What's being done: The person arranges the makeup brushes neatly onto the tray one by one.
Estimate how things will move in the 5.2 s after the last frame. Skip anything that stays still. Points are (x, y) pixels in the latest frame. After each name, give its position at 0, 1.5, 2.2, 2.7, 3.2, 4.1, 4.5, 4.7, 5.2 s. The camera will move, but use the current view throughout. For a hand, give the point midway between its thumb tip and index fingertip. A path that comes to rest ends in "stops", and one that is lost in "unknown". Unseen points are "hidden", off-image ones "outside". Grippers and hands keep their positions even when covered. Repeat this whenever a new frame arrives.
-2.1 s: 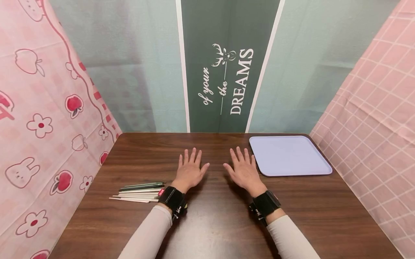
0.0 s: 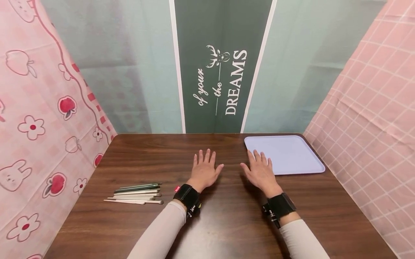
right hand: (251, 158) (292, 159) (310, 160) (322, 161) (326, 165) (329, 169) (327, 169) (328, 171) (325, 173)

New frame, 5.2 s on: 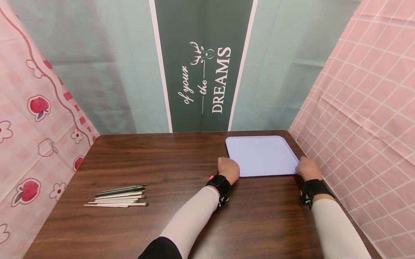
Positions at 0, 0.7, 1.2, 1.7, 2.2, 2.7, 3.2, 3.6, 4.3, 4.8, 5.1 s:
lavender plastic tray: (262, 155) (258, 158) (254, 162) (249, 167) (244, 171) (238, 173) (233, 177) (229, 179) (217, 182) (211, 184) (209, 185)
left hand: (236, 169) (231, 175) (227, 180) (219, 185) (212, 189) (204, 194) (197, 198) (192, 199) (178, 203) (169, 205) (166, 206)
right hand: (309, 168) (305, 171) (302, 174) (298, 181) (295, 188) (288, 189) (283, 192) (280, 194) (268, 200) (260, 202) (257, 202)

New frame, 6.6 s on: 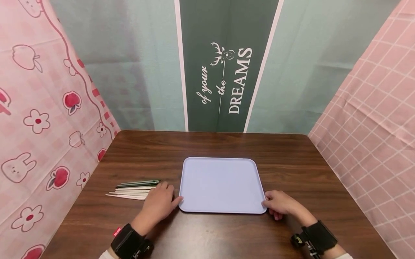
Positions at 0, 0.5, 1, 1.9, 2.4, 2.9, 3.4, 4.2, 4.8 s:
thin white makeup brush: (126, 196) (126, 196) hidden hidden (126, 198) (128, 198) (129, 200) (130, 203) (135, 201)
left hand: (179, 200) (160, 202) (145, 206) (137, 203) (138, 202) (139, 205) (140, 205) (142, 207) (146, 201)

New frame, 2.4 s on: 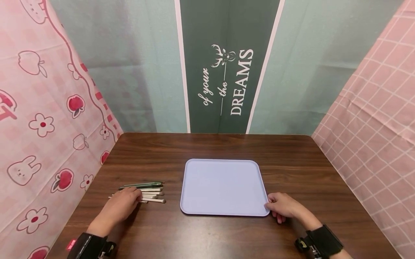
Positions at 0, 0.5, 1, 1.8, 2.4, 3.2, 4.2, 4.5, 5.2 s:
thin white makeup brush: (128, 200) (131, 199) (131, 202) (132, 205) (137, 203) (162, 193) (196, 191) (210, 189) (233, 189)
left hand: (140, 204) (142, 207) (143, 207) (144, 208) (148, 203) (172, 188) (204, 182) (216, 179) (238, 180)

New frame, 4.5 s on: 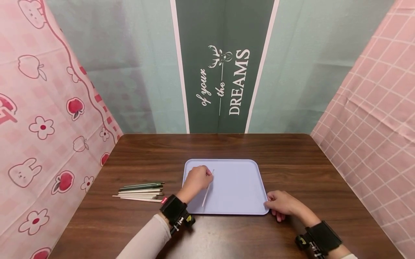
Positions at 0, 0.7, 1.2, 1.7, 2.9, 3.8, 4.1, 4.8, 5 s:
thin white makeup brush: (208, 189) (232, 188) (243, 187) (250, 187) (256, 186) stops
left hand: (214, 179) (236, 179) (247, 179) (253, 179) (258, 174) (261, 174) (261, 174) (259, 174) (254, 175)

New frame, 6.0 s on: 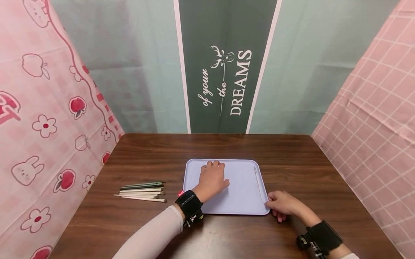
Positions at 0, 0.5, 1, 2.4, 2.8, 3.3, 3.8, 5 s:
left hand: (230, 176) (217, 177) (196, 179) (158, 194) (151, 198) (146, 203) (142, 206) (143, 204)

